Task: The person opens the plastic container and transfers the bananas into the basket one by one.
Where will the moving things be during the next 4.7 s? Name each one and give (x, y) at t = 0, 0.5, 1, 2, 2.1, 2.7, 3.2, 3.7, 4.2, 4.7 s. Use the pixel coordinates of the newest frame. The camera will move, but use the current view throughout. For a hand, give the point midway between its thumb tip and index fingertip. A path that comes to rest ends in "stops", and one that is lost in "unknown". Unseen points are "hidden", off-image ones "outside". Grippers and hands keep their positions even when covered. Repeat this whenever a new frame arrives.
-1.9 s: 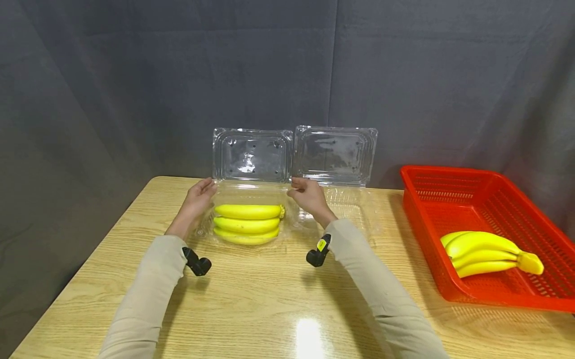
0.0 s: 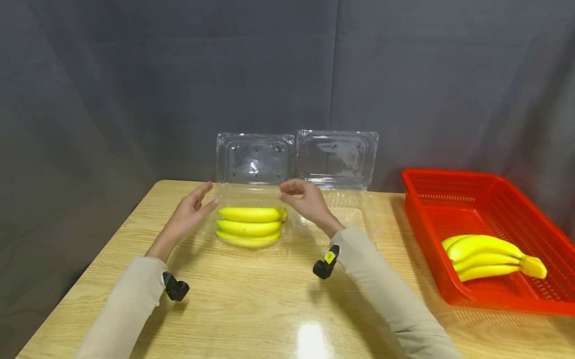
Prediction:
bunch of three yellow bananas: (250, 227) (250, 227) (250, 227) (248, 227) (248, 227) (248, 227) (247, 221) (247, 215) (250, 206) (255, 201)
left hand: (220, 190) (219, 202) (223, 212) (224, 216) (224, 217) unknown
right hand: (282, 192) (275, 200) (272, 206) (267, 212) (266, 213) (264, 215) (265, 211) (267, 206) (271, 198) (278, 194)

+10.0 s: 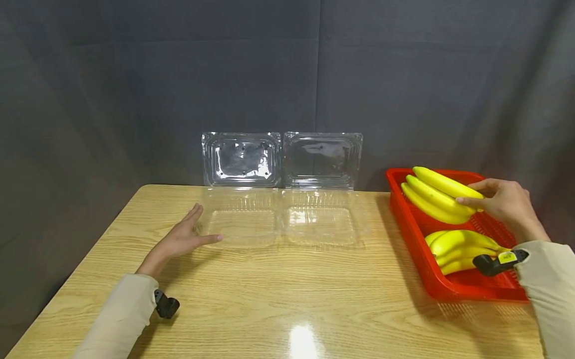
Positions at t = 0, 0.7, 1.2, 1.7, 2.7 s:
bunch of three yellow bananas: (440, 195) (441, 204) (437, 208) (437, 212) (438, 213)
right hand: (454, 194) (449, 200) (442, 203) (442, 207) (444, 211)

